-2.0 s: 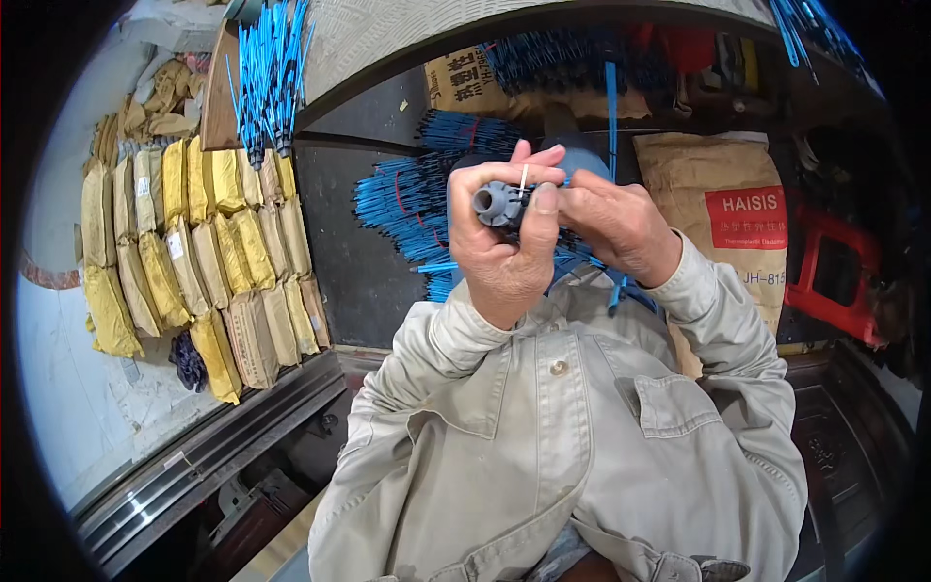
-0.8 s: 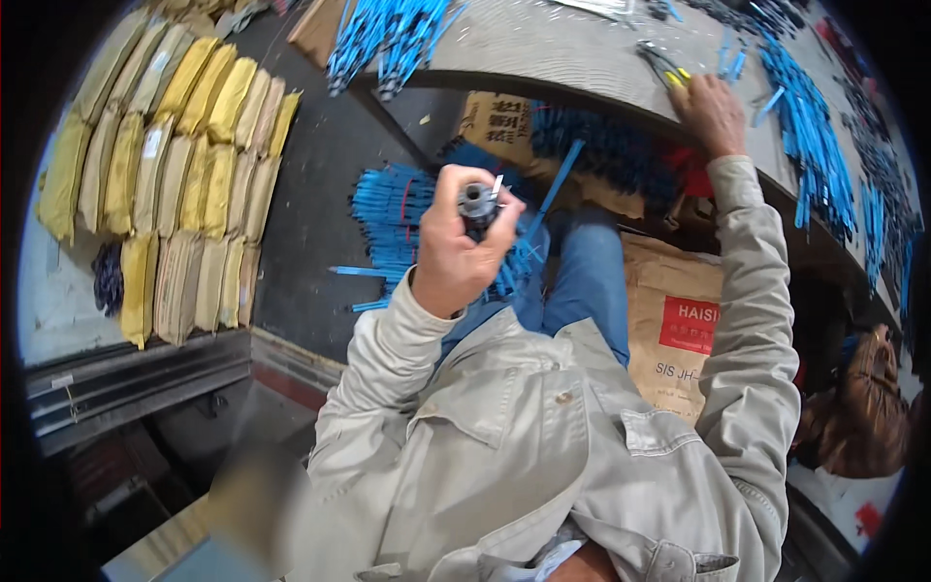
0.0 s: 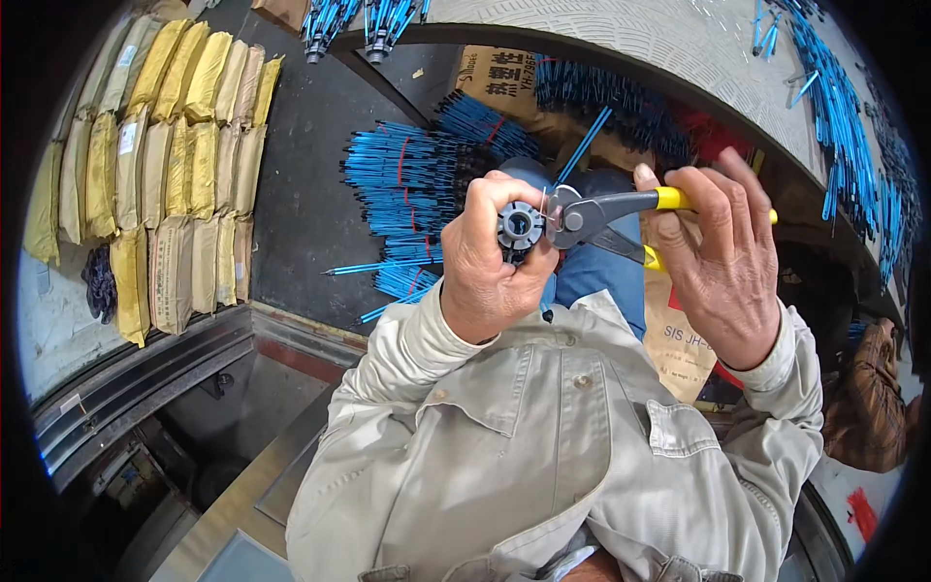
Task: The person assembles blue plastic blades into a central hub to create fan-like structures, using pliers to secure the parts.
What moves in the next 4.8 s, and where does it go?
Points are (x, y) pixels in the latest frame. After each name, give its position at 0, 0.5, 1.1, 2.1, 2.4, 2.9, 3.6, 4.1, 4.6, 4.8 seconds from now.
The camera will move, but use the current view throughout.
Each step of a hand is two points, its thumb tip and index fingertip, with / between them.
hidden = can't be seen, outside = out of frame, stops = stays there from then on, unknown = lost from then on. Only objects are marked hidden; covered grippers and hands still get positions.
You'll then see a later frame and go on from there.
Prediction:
grey hub with blue ribs: (519, 230) (526, 227) (519, 219) (495, 241) (525, 242) (542, 246) (552, 243) (576, 259) (523, 205) (523, 196)
yellow-handled pliers: (628, 224) (653, 210) (626, 204) (591, 161) (666, 210) (693, 196) (714, 212) (689, 211) (680, 218) (669, 199)
left hand: (548, 230)/(531, 197) (557, 227)/(542, 199) (552, 228)/(538, 186) (553, 238)/(533, 213) (567, 241)/(557, 222) (573, 252)/(568, 224) (588, 243)/(579, 221) (598, 260)/(598, 240) (564, 219)/(549, 189) (561, 213)/(546, 182)
right hand: (679, 229)/(653, 185) (653, 165)/(648, 144) (625, 202)/(635, 179) (548, 232)/(547, 210) (626, 218)/(632, 197) (589, 258)/(596, 228) (597, 260)/(611, 240) (617, 251)/(622, 227) (675, 160)/(671, 140) (658, 149)/(641, 135)

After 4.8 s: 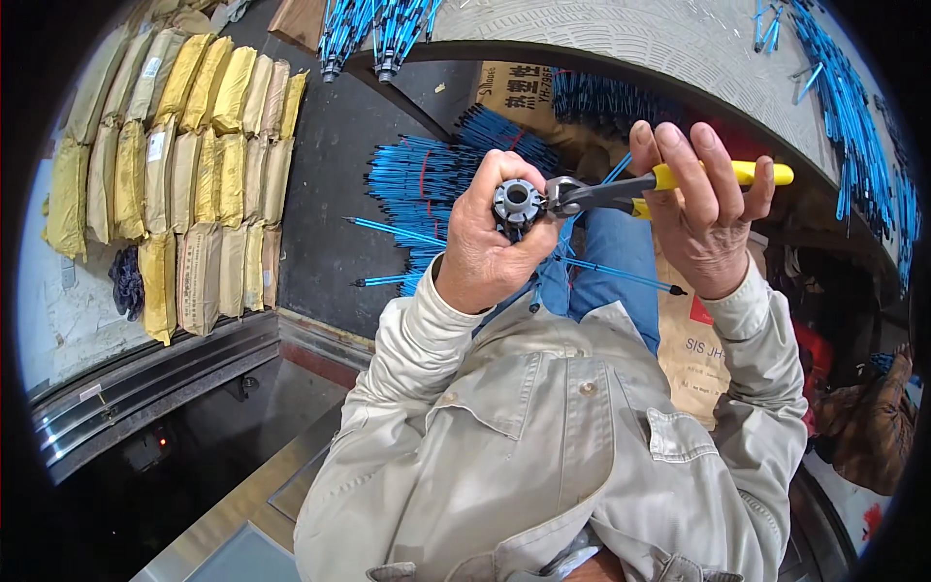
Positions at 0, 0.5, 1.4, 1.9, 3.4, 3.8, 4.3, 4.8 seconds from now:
grey hub with blue ribs: (516, 205) (532, 221) (551, 317) (526, 277) (540, 248) (548, 255) (556, 270) (580, 275)
yellow-handled pliers: (626, 194) (636, 230) (626, 345) (628, 307) (617, 262) (648, 286) (624, 339) (745, 237)
left hand: (555, 220)/(537, 191) (564, 235)/(550, 201) (570, 397)/(604, 301) (564, 362)/(583, 259) (588, 323)/(584, 220) (587, 337)/(596, 235) (555, 369)/(607, 264) (605, 357)/(612, 209)
right hand: (647, 151)/(624, 138) (658, 272)/(680, 231) (672, 372)/(655, 369) (676, 363)/(652, 294) (644, 283)/(635, 251) (687, 316)/(686, 291) (674, 367)/(663, 413) (700, 257)/(682, 253)

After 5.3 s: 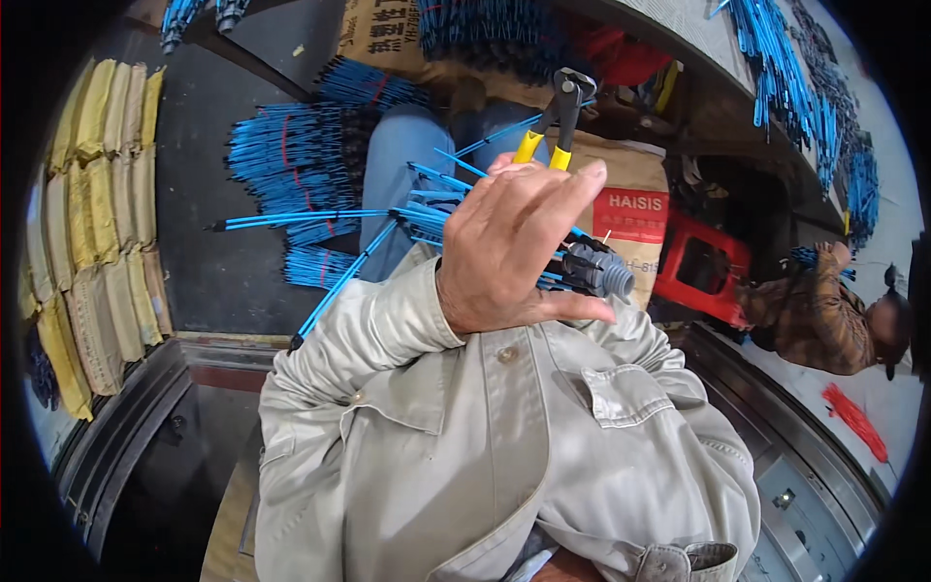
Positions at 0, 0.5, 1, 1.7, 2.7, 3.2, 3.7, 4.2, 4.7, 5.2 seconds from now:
grey hub with blue ribs: (560, 259) (551, 263) (313, 258) (342, 144) (355, 206) (331, 220) (354, 221) (358, 216) (354, 193) (350, 187)
yellow-handled pliers: (553, 128) (533, 120) outside outside stops
left hand: (608, 319)/(594, 176) (577, 269)/(553, 174) (372, 251)/(336, 180) (411, 148)/(335, 86) (375, 275)/(362, 97) (334, 276)/(340, 160) (300, 286)/(366, 143) (287, 257)/(366, 148) (297, 202)/(357, 134) (302, 217)/(349, 122)
right hand: (528, 187)/(510, 172) (506, 195)/(493, 182) outside (380, 216)/(388, 106) (356, 157)/(318, 185) (399, 229)/(395, 205) (390, 223)/(404, 182) (379, 212)/(375, 164) (377, 170)/(371, 128) (357, 180)/(364, 123)

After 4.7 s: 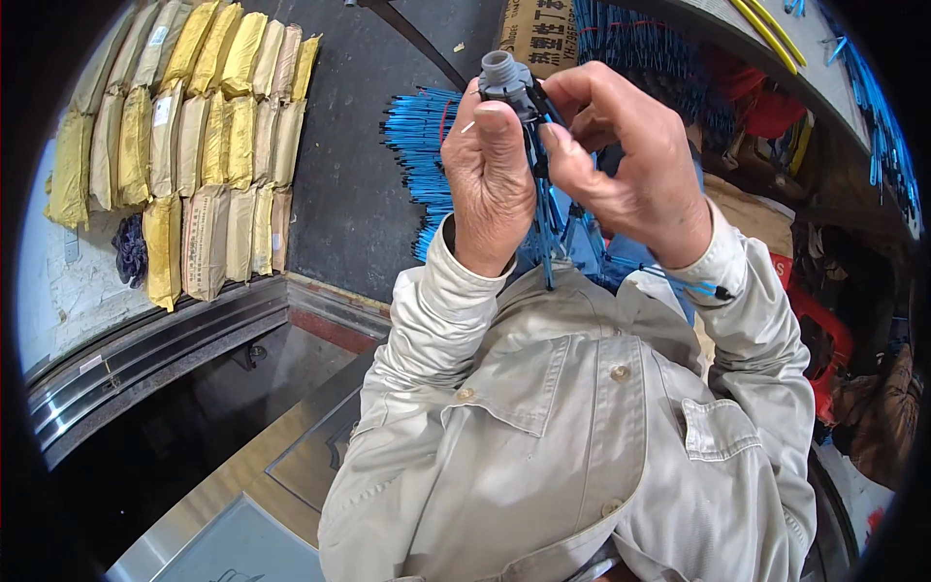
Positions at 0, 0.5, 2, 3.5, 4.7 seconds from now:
grey hub with blue ribs: (531, 138) (527, 134) (586, 177) (628, 131) (536, 112)
left hand: (491, 115)/(538, 96) (493, 127)/(530, 88) (625, 199)/(593, 147) (264, 459)/(151, 259) (621, 152)/(598, 79)
right hand: (552, 127)/(553, 91) (533, 132)/(545, 88) (608, 221)/(614, 204) (617, 210)/(584, 109) (575, 211)/(597, 109)

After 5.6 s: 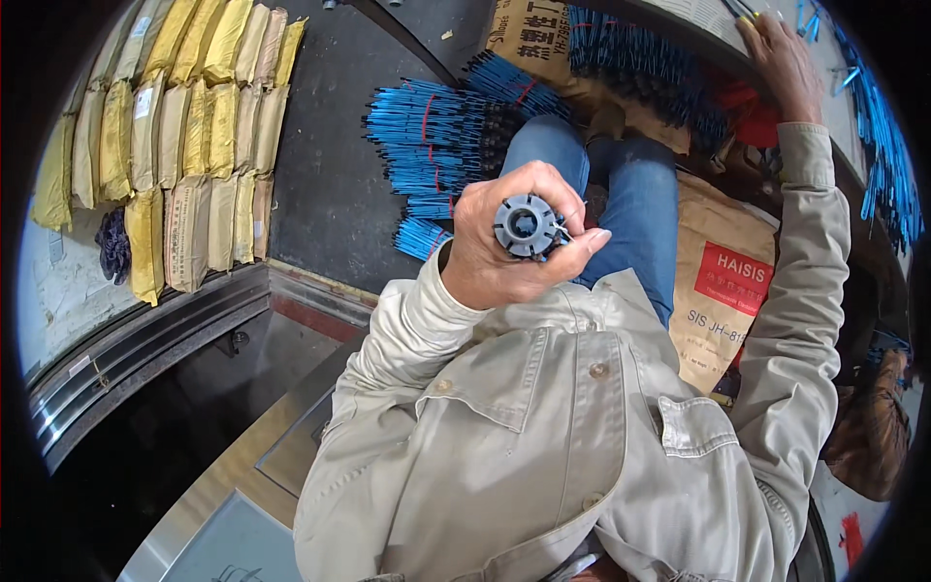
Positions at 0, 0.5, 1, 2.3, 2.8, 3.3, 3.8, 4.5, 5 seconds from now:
grey hub with blue ribs: (527, 228) (517, 184) (522, 187) (544, 261) (539, 246) (558, 235) (550, 203) (525, 212) (522, 198)
yellow-handled pliers: (745, 15) (665, 131) (654, 161) (656, 306) (657, 298) (676, 247) (647, 230) (663, 231) (599, 228)
left hand: (593, 241)/(570, 225) (580, 199)/(559, 175) (575, 216)/(562, 185) (589, 360)/(613, 245) (582, 346)/(618, 240) (619, 316)/(622, 209) (615, 281)/(602, 188) (587, 294)/(581, 198) (559, 271)/(563, 172)
right hand: (745, 28)/(765, 25) (688, 127)/(681, 113) (678, 124)/(672, 108) (700, 374)/(668, 304) (727, 360)/(678, 313) (722, 278)/(726, 228) (660, 270)/(692, 239) (690, 301)/(700, 266) (618, 266)/(632, 249)

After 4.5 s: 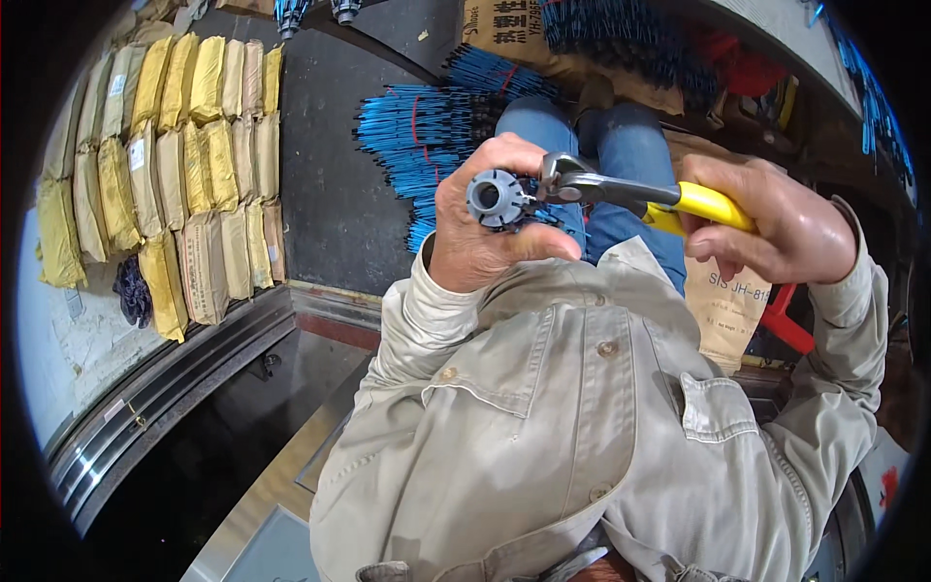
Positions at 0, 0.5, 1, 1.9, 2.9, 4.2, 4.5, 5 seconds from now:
grey hub with blue ribs: (499, 201) (490, 188) (527, 219) (520, 211) (528, 217) (552, 235) (544, 204) (415, 175)
yellow-handled pliers: (647, 196) (587, 203) (667, 209) (649, 200) (621, 283) (701, 252) (682, 220) outside
left hand: (576, 274)/(555, 176) (536, 255)/(531, 154) (561, 300)/(574, 171) (558, 290)/(567, 158) (512, 302)/(590, 209) (580, 305)/(608, 211) (584, 269)/(601, 180) (240, 192)/(273, 132)
right hand: (688, 266)/(695, 227) (615, 239)/(625, 220) (725, 215)/(715, 188) (684, 203)/(684, 188) (668, 330)/(661, 370) (741, 298)/(742, 268) (728, 263)/(720, 229) outside

